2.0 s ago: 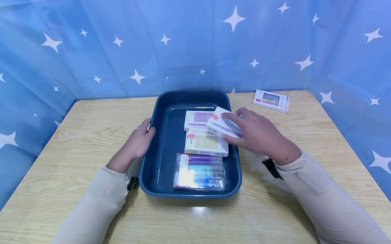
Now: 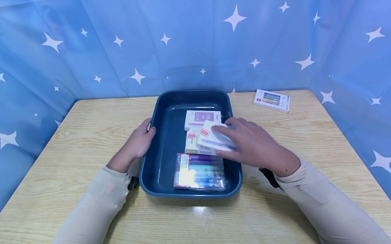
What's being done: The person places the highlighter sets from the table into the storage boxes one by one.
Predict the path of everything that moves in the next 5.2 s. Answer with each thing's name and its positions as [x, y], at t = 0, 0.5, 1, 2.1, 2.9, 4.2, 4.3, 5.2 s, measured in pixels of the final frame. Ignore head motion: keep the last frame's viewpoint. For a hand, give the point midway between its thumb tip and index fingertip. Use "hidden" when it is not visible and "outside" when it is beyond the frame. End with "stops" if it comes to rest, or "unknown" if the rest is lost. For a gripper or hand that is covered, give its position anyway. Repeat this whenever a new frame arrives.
white highlighter box with pale blue panel: [218, 137] [216, 140] [215, 143] [214, 145] [213, 146] stops
right hand: [220, 141] [218, 144] [216, 147] [215, 149] [213, 150] stops

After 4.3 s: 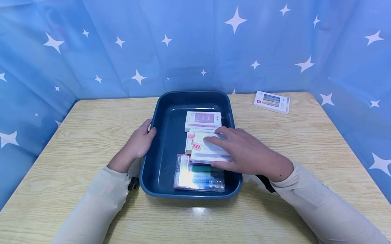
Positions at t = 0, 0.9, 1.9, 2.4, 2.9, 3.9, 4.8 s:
white highlighter box with pale blue panel: [212, 148] [212, 149] [208, 154] [207, 155] [205, 161] [206, 166] [206, 167]
right hand: [213, 153] [212, 154] [207, 159] [206, 160] [203, 165] [204, 171] [204, 173]

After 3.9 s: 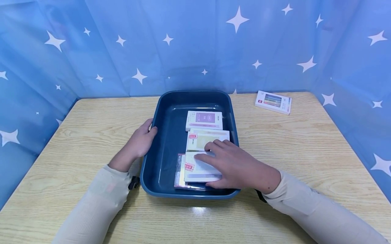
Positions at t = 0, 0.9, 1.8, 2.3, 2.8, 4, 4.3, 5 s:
right hand: [205, 171] [205, 173] [205, 165] [209, 156] [213, 149] [220, 138] [221, 136] [229, 134]

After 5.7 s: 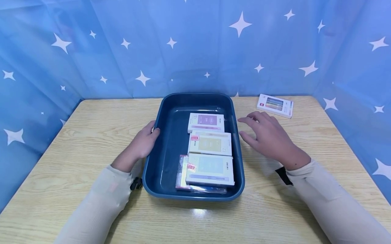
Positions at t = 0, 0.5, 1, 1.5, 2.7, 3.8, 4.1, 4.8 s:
white box of multicolored highlighters with window: [275, 105] [275, 105] [275, 105] [275, 105] [274, 105] [273, 110] [271, 114] [269, 117]
right hand: [245, 127] [256, 121] [266, 116] [271, 113] [271, 114] [270, 118] [270, 119] [269, 123]

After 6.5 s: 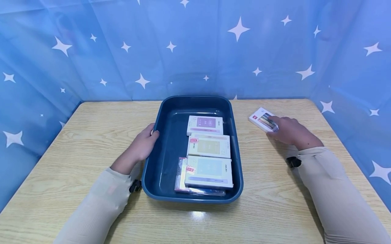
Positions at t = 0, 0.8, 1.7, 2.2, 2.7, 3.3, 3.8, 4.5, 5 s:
white box of multicolored highlighters with window: [266, 121] [263, 123] [258, 118] [255, 114] [250, 112] [240, 118] [234, 118] [224, 118] [219, 120]
right hand: [273, 125] [271, 127] [265, 122] [262, 119] [258, 118] [250, 122] [243, 123] [232, 122] [226, 123]

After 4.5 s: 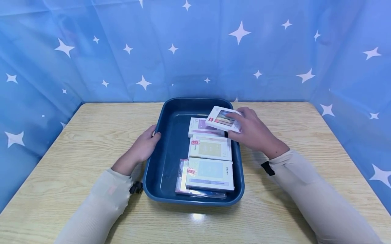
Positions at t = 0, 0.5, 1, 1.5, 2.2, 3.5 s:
white box of multicolored highlighters with window: [225, 120] [220, 122] [217, 123] [214, 124] [213, 124] [210, 125]
right hand: [232, 123] [227, 125] [224, 127] stops

